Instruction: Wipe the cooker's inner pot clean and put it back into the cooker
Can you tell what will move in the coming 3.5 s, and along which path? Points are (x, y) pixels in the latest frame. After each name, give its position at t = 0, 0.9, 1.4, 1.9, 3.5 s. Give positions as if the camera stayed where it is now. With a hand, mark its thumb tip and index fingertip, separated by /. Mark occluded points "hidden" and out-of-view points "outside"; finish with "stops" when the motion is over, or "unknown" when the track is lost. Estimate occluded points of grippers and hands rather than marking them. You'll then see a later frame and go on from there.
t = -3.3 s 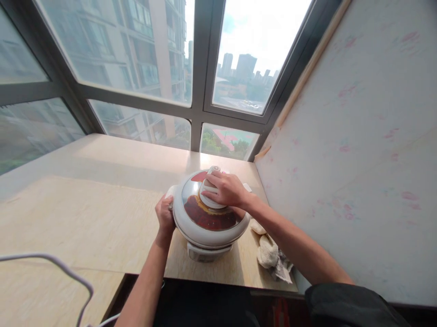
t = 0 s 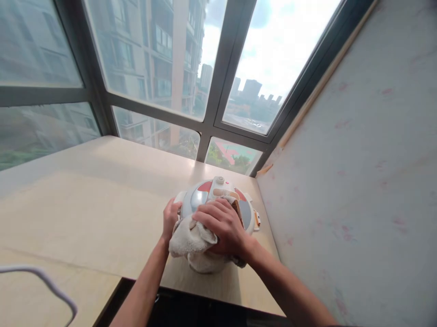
white and gold electric pressure cooker: (214, 223) (212, 226) (214, 234) (217, 223) (217, 223)
cream and gray patterned cloth: (197, 240) (241, 185) (188, 197) (187, 283) (252, 270)
left hand: (181, 201)/(184, 201) (180, 202)/(182, 198) (180, 199)/(183, 200) (181, 199)/(185, 200) (191, 269)/(187, 265)
right hand: (197, 238)/(191, 220) (234, 175)/(236, 176) (180, 190)/(178, 188) (177, 276)/(165, 270) (266, 252)/(263, 250)

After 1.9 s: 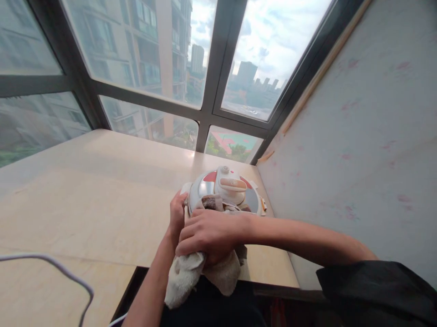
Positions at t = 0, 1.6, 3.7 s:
cream and gray patterned cloth: (201, 268) (260, 251) (179, 232)
left hand: (187, 190)/(190, 191) (202, 255)/(198, 251) (185, 234)/(181, 235)
right hand: (193, 263)/(181, 259) (270, 234)/(267, 233) (270, 216)/(277, 205)

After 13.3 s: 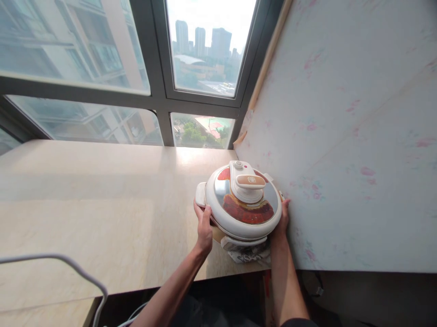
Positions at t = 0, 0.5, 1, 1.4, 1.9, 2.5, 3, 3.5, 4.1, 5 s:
left hand: (206, 204)/(200, 194) (186, 221)/(191, 219) (181, 237)/(185, 235) (178, 239)/(184, 236) (179, 238)/(183, 235) (179, 239)/(183, 235) (178, 239)/(183, 235) (178, 239)/(183, 235) (181, 235)/(183, 232) (202, 196)/(199, 209)
right hand: (286, 198)/(265, 190) (270, 233)/(268, 235) (185, 240)/(185, 246) (181, 238)/(180, 241) (183, 239)/(180, 242) (184, 242)/(186, 245) (183, 243)/(188, 248) (182, 243)/(187, 248) (224, 264)/(228, 268) (280, 207)/(276, 212)

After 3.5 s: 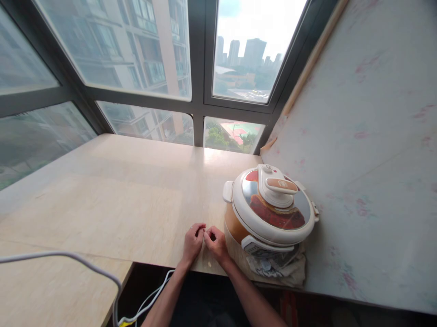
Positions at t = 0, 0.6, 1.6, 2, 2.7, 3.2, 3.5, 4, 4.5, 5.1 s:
white and gold electric pressure cooker: (268, 215) (268, 215) (266, 216) (249, 219) (159, 218) (97, 205) (93, 199) (100, 199) stops
round cooker lid with handle: (274, 200) (274, 200) (271, 200) (252, 204) (152, 201) (85, 187) (79, 183) (86, 181) stops
left hand: (201, 229)/(206, 227) (206, 226)/(207, 224) (230, 192)/(225, 204) (207, 200)/(204, 213) (109, 206)/(106, 220) (47, 199)/(45, 205) (40, 191)/(39, 196) (1, 234)/outside (202, 229)/(204, 230) (204, 234)/(207, 235)
right hand: (205, 234)/(209, 240) (245, 262)/(248, 269) (313, 218)/(306, 223) (293, 220)/(292, 223) (198, 206)/(207, 216) (132, 197)/(147, 195) (124, 199)/(139, 192) (184, 221)/(187, 217) (219, 215)/(217, 213) (219, 216)/(216, 214)

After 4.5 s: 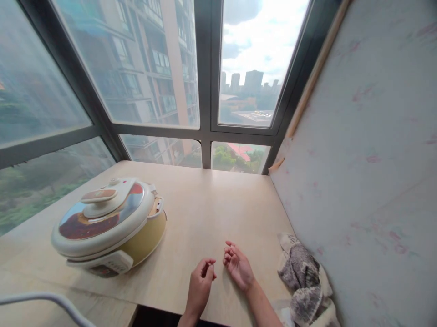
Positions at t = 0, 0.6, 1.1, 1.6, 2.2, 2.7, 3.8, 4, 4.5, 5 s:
white and gold electric pressure cooker: (113, 230) (113, 230) (113, 230) (115, 234) (121, 234) (171, 244) (233, 255) (234, 255) (230, 258) (230, 258)
round cooker lid with handle: (104, 213) (104, 213) (104, 213) (105, 214) (111, 217) (165, 226) (233, 236) (233, 235) (233, 240) (231, 238)
left hand: (213, 264)/(215, 265) (215, 270)/(218, 271) (77, 237)/(74, 230) unknown
right hand: (231, 246)/(228, 243) (230, 248)/(227, 245) (186, 220)/(188, 217) (150, 200)/(156, 207) (160, 211)/(164, 213) (208, 219)/(213, 219) (272, 232)/(274, 235) (273, 232)/(272, 236) (270, 232)/(263, 217) (224, 226)/(220, 206)

